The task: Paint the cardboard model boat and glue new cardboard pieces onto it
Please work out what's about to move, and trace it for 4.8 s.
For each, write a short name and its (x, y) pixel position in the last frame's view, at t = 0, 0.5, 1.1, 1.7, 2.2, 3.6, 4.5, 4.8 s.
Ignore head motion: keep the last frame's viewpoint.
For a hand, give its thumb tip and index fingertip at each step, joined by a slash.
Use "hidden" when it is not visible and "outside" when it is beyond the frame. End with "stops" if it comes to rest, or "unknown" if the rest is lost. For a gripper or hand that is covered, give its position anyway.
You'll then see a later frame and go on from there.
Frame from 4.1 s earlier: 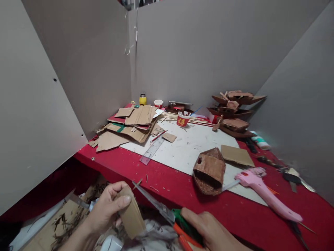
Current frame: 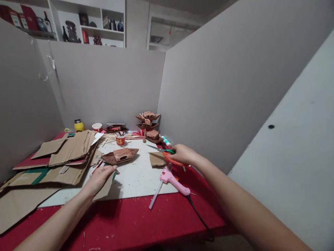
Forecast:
scissors with orange and green handles: (165, 153) (151, 150) (156, 150) stops
small cardboard piece with green tape: (103, 181) (108, 191) (125, 192) (124, 179) (129, 185) (124, 185) (124, 186) (128, 182)
right hand: (166, 154)/(169, 155) (153, 148)/(153, 146) (129, 181)/(135, 187) (137, 174)/(138, 185) (137, 176)/(137, 185) (133, 190)/(131, 193) (132, 187)/(133, 196) (132, 181)/(138, 191)

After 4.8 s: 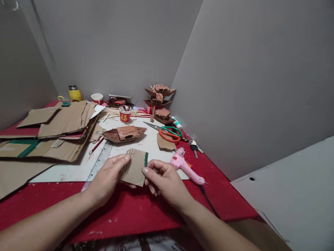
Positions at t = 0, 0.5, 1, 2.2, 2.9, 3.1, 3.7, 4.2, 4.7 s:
small cardboard piece with green tape: (135, 167) (138, 166) (141, 168) (146, 162) (142, 165) (138, 167) (149, 159) (152, 165) (148, 169)
left hand: (133, 157)/(138, 163) (141, 168)/(145, 169) (145, 174)/(146, 180) (140, 177)/(144, 169) (137, 173)/(138, 170) (135, 176)/(139, 172) (139, 163)/(137, 168) (138, 170)/(138, 171) (134, 174)/(135, 179)
right hand: (141, 167)/(146, 177) (146, 163)/(147, 170) (148, 165)/(148, 172) (155, 163)/(153, 165) (150, 171)/(148, 170) (146, 175)/(142, 177) (154, 165)/(152, 170) (148, 169)/(147, 182) (145, 177)/(144, 187)

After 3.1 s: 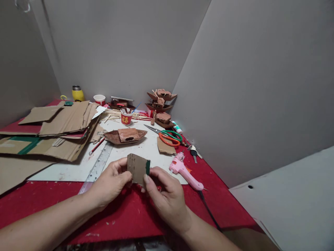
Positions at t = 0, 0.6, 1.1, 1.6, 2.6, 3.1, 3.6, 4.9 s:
small cardboard piece with green tape: (138, 169) (150, 161) (153, 168) (149, 172) (154, 168) (153, 170) (149, 173) (152, 167)
left hand: (136, 178)/(139, 175) (140, 165)/(137, 170) (139, 172)/(139, 173) (135, 176)/(135, 181) (130, 161)/(126, 171) (142, 169)/(139, 171) (136, 181)/(140, 181) (133, 175)/(134, 178)
right hand: (146, 177)/(142, 179) (155, 168)/(153, 173) (149, 172)/(147, 185) (146, 179)/(144, 190) (150, 174)/(149, 190) (148, 176)/(146, 190) (145, 180)/(145, 195) (149, 172)/(149, 189)

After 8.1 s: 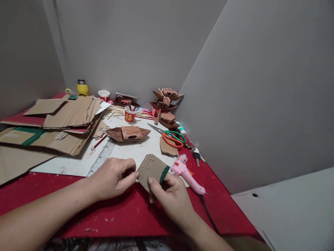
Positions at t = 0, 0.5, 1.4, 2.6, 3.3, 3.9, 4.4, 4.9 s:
small cardboard piece with green tape: (152, 172) (151, 172) (149, 173) (139, 177) (143, 171) (147, 171) (147, 172) (150, 172)
left hand: (135, 172)/(131, 178) (130, 175)/(130, 180) (131, 177)/(130, 181) (143, 170)/(145, 170) (139, 172)/(147, 173) (139, 183)/(149, 172) (139, 186)/(149, 175) (141, 185)/(153, 176)
right hand: (148, 178)/(149, 189) (147, 178)/(149, 191) (144, 181)/(149, 193) (157, 172)/(156, 177) (157, 167)/(155, 165) (149, 175)/(147, 191) (150, 174)/(149, 191) (149, 174)/(147, 186)

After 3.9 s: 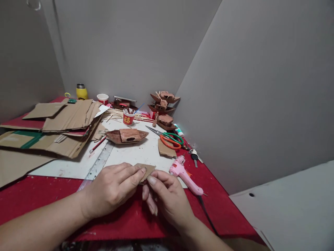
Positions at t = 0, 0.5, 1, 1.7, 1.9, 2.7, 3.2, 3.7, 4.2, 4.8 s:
small cardboard piece with green tape: (145, 172) (145, 173) (148, 173) (147, 171) (148, 173) (146, 174) (143, 178) (127, 160) (139, 181) (136, 187)
left hand: (137, 184)/(147, 173) (138, 187)/(147, 176) (139, 186)/(151, 177) (139, 179)/(149, 173) (138, 185)/(150, 174) (140, 180)/(144, 184) (141, 181)/(143, 187) (124, 146)/(128, 150) (137, 162)/(150, 167) (141, 174)/(153, 168)
right hand: (147, 176)/(145, 193) (148, 175)/(147, 192) (147, 174)/(145, 187) (150, 174)/(145, 185) (148, 173)/(147, 191) (150, 179)/(147, 190) (148, 181)/(150, 202) outside (149, 174)/(148, 172) (147, 177)/(142, 184)

